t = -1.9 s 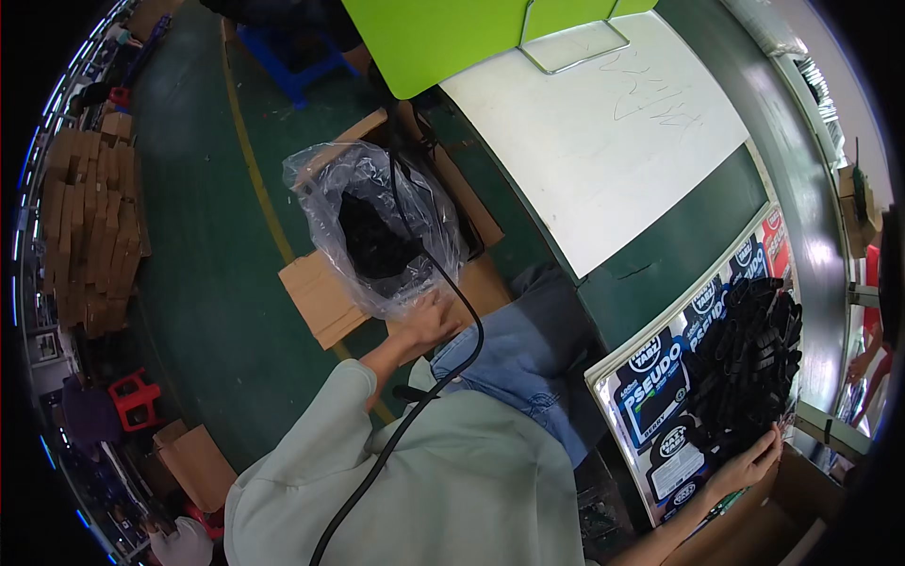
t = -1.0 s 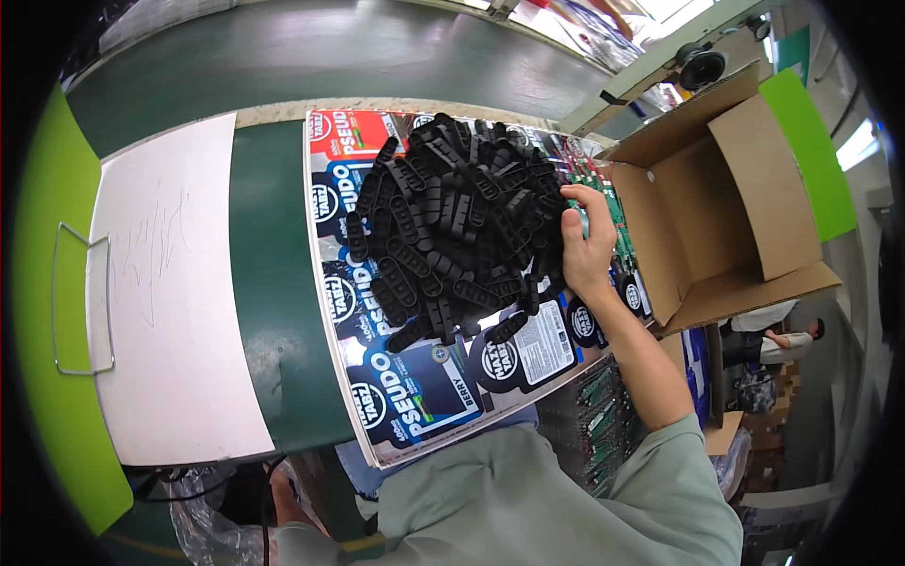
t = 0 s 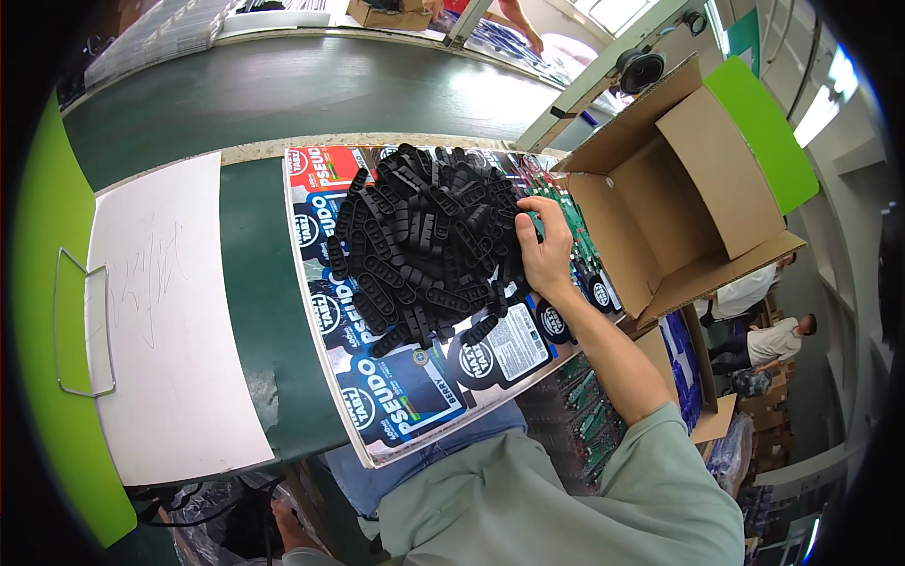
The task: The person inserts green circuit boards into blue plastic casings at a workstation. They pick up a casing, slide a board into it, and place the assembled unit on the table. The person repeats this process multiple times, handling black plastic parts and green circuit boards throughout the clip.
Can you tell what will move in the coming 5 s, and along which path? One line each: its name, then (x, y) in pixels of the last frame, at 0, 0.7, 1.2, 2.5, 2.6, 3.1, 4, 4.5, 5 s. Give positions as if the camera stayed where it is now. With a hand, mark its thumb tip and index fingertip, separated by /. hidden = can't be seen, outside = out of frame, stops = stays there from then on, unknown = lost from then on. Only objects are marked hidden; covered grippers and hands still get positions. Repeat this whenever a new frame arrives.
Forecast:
handful of black plastic parts: hidden hidden hidden (301, 550) (331, 548) (441, 468) (505, 193) (506, 209) hidden
left hand: (273, 488)/(266, 486) (279, 488)/(273, 487) (281, 491)/(276, 491) (292, 543)/(279, 540) (329, 546)/(309, 538) (474, 500)/(426, 446) (503, 208)/(508, 177) (514, 230)/(514, 193) (491, 179)/(483, 149)
right hand: (515, 216)/(524, 205) (517, 214)/(524, 206) (516, 215)/(523, 208) (541, 204)/(531, 193) (526, 207)/(519, 201) (505, 218)/(507, 211) (543, 203)/(528, 195) (540, 203)/(521, 197) (534, 205)/(537, 197)

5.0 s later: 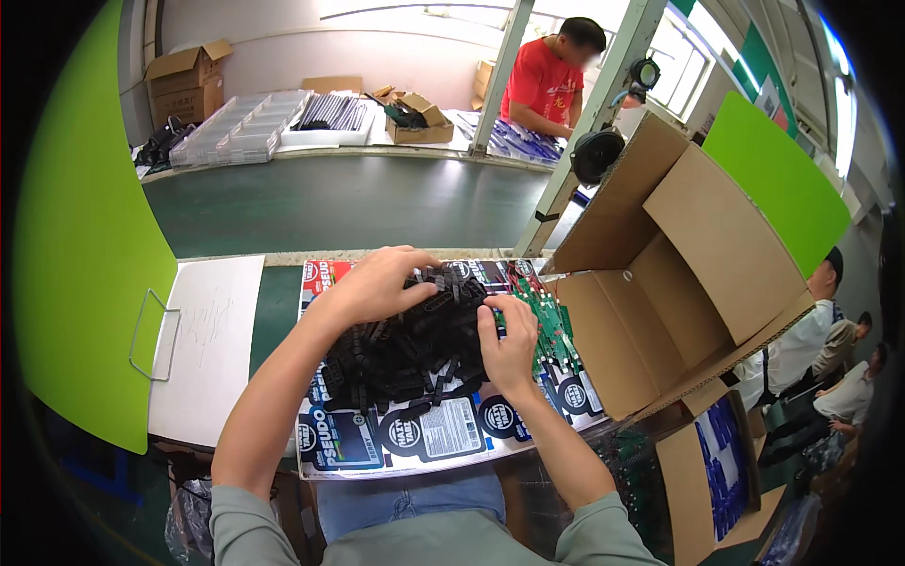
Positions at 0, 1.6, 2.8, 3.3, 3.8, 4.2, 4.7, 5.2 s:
small black plastic part: hidden hidden (501, 286) (497, 285) (481, 286) hidden hidden hidden
left hand: (433, 291)/(436, 266) (393, 258)/(394, 249) (350, 298)/(352, 295) (347, 296)/(348, 277) (364, 309)/(366, 286) (357, 306)/(360, 289) (351, 310)/(355, 294) (359, 309)/(361, 292)

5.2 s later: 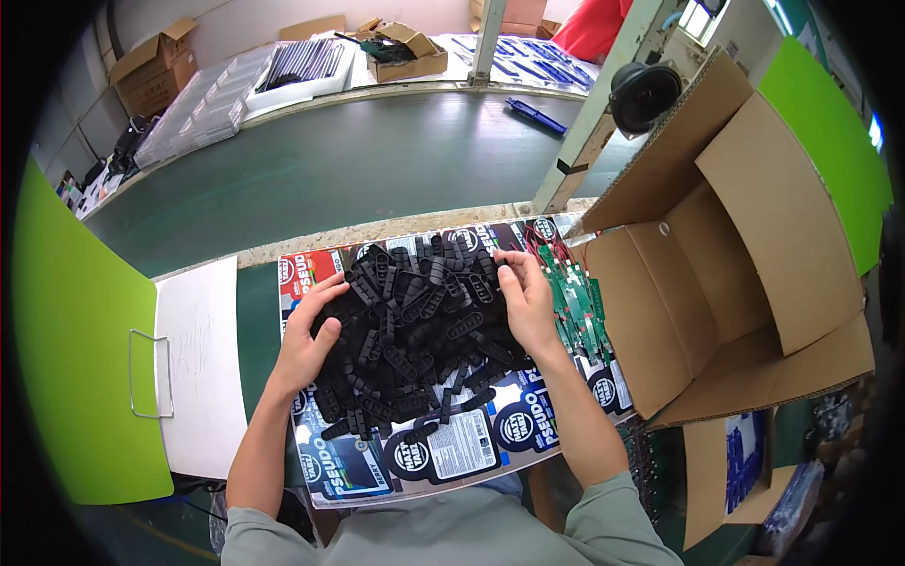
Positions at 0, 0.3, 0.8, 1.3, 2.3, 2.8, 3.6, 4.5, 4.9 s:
blue plastic casing: (536, 116) (536, 116) (536, 116) (536, 116) (536, 116) (536, 116) (516, 86) (315, 258) (294, 304)
left hand: (341, 323)/(346, 288) (345, 329)/(348, 293) (344, 321)/(346, 288) (336, 312)/(342, 282) (482, 150)/(477, 138) (524, 140)/(504, 131) (482, 145)/(469, 135) (332, 292)/(334, 269) (349, 318)/(356, 298)
right hand: (505, 267)/(503, 255) (512, 272)/(509, 259) (498, 266)/(497, 255) (502, 261)/(502, 249) (472, 294)/(477, 274) (474, 308)/(479, 290) (476, 302)/(482, 285) (512, 271)/(518, 259) (416, 291)/(417, 271)

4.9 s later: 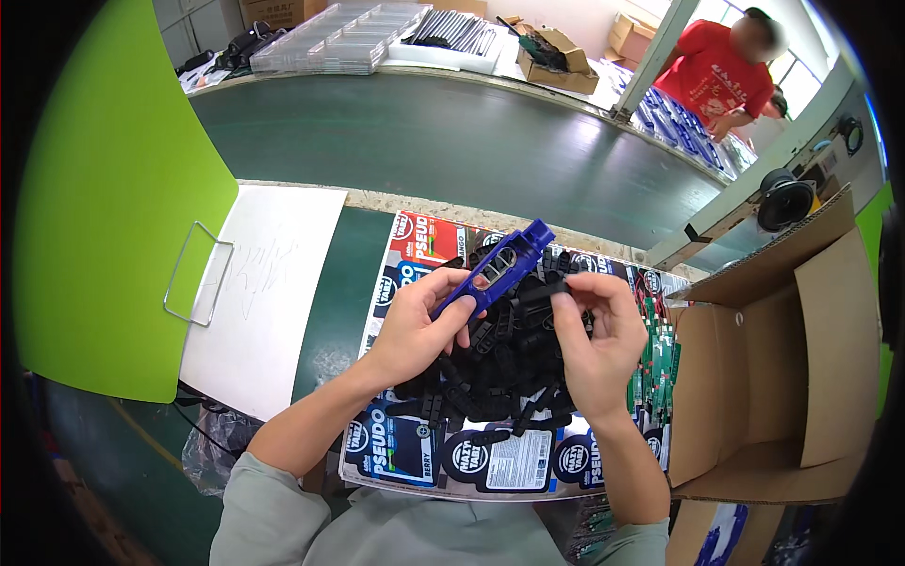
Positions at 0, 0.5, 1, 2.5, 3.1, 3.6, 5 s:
blue plastic casing: (493, 275) (472, 274) (518, 284) (529, 289) (534, 295) (539, 297) (537, 303)
black oval plastic insert: (540, 293) (493, 284) hidden (473, 275) (477, 282) (481, 285) (492, 292)
green circuit board with wires: hidden hidden hidden hidden hidden (684, 358) (623, 340)
left hand: (471, 301)/(481, 282) (481, 305)/(485, 294) (472, 304)/(471, 298) (459, 291)/(459, 293) (463, 294)/(462, 301) (466, 297)/(466, 303) (477, 306)/(482, 304)
right hand: (558, 301)/(570, 282) (510, 281)/(522, 270) (516, 286)/(557, 234) (654, 347)/(658, 345) (653, 348)/(661, 336) (689, 340)/(697, 322) (662, 310)/(667, 294)

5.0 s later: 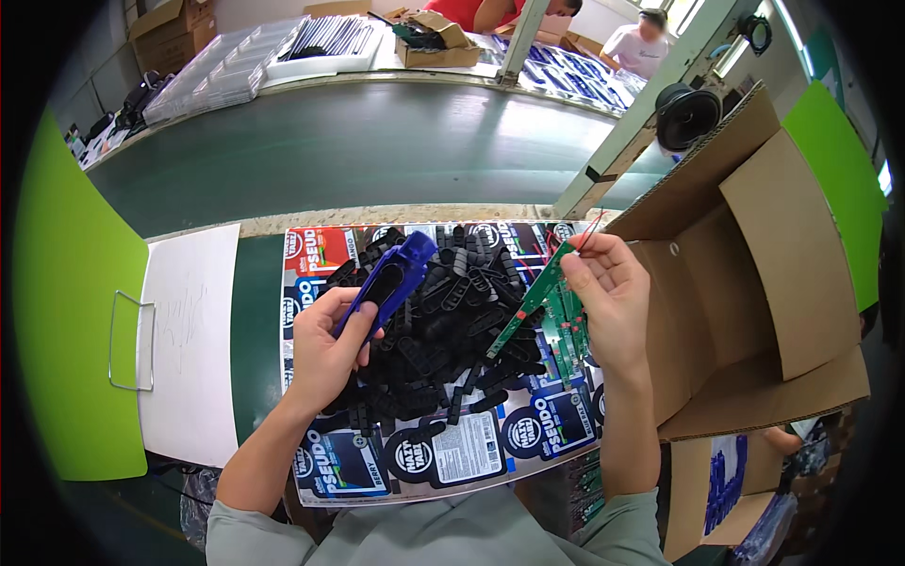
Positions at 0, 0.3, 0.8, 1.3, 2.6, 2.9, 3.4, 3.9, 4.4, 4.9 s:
blue plastic casing: (385, 289) (383, 286) (355, 288) (351, 291) (354, 291) (353, 291) (353, 296) (347, 298) (375, 292) (378, 290)
black oval plastic insert: (383, 286) (382, 283) (385, 268) (386, 267) hidden hidden hidden hidden hidden hidden
green circuit board with wires: (532, 300) (519, 298) (414, 312) (374, 310) (377, 302) (374, 304) (373, 308) (370, 306) (393, 286) (394, 285)
left hand: (371, 305)/(378, 301) (371, 305)/(375, 296) (342, 284)/(374, 267) (349, 287)/(382, 271) (352, 287)/(383, 268) (351, 287)/(383, 267) (354, 288)/(386, 271) (354, 286)/(387, 269) (384, 315)/(391, 280) (383, 316)/(389, 282)
right hand: (567, 258)/(569, 241) (555, 266)/(561, 241) (447, 289)/(460, 253) (399, 287)/(405, 263) (402, 273)/(408, 249) (400, 275)/(406, 254) (396, 280)/(399, 257) (395, 276)/(393, 253) (405, 274)/(436, 224) (402, 275)/(424, 234)

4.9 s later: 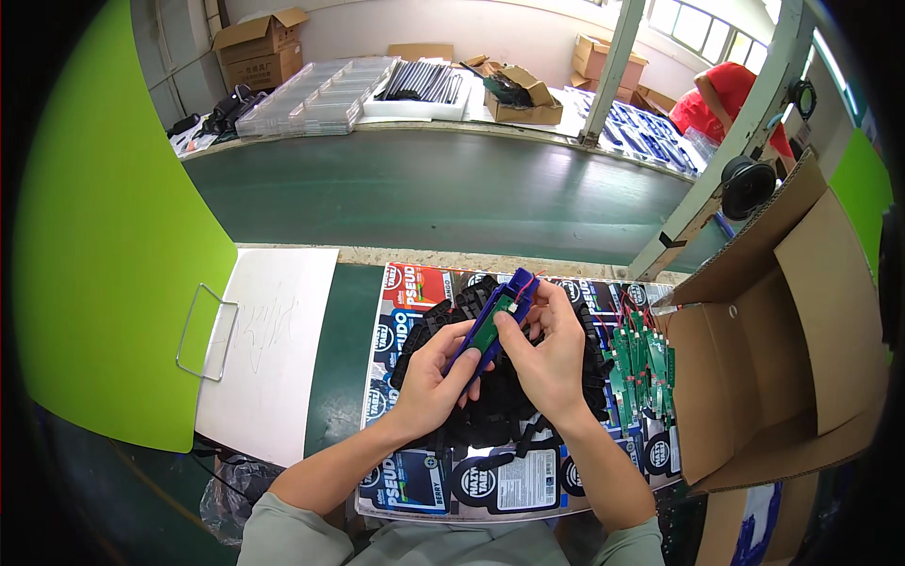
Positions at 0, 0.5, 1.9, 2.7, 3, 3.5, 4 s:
blue plastic casing: (492, 328) (493, 329) (460, 190) (442, 186) (454, 198) stops
green circuit board with wires: (489, 327) (490, 329) (457, 189) (440, 187) (428, 208) stops
left hand: (475, 352)/(483, 324) (476, 354)/(482, 324) (435, 202)/(434, 191) (421, 201)/(414, 190) (440, 194)/(442, 182) unknown
right hand: (499, 318)/(521, 285) (500, 320)/(520, 286) (516, 374)/(544, 326) (519, 376)/(546, 328) (518, 369)/(545, 322) (519, 360)/(545, 314) (527, 358)/(552, 315)

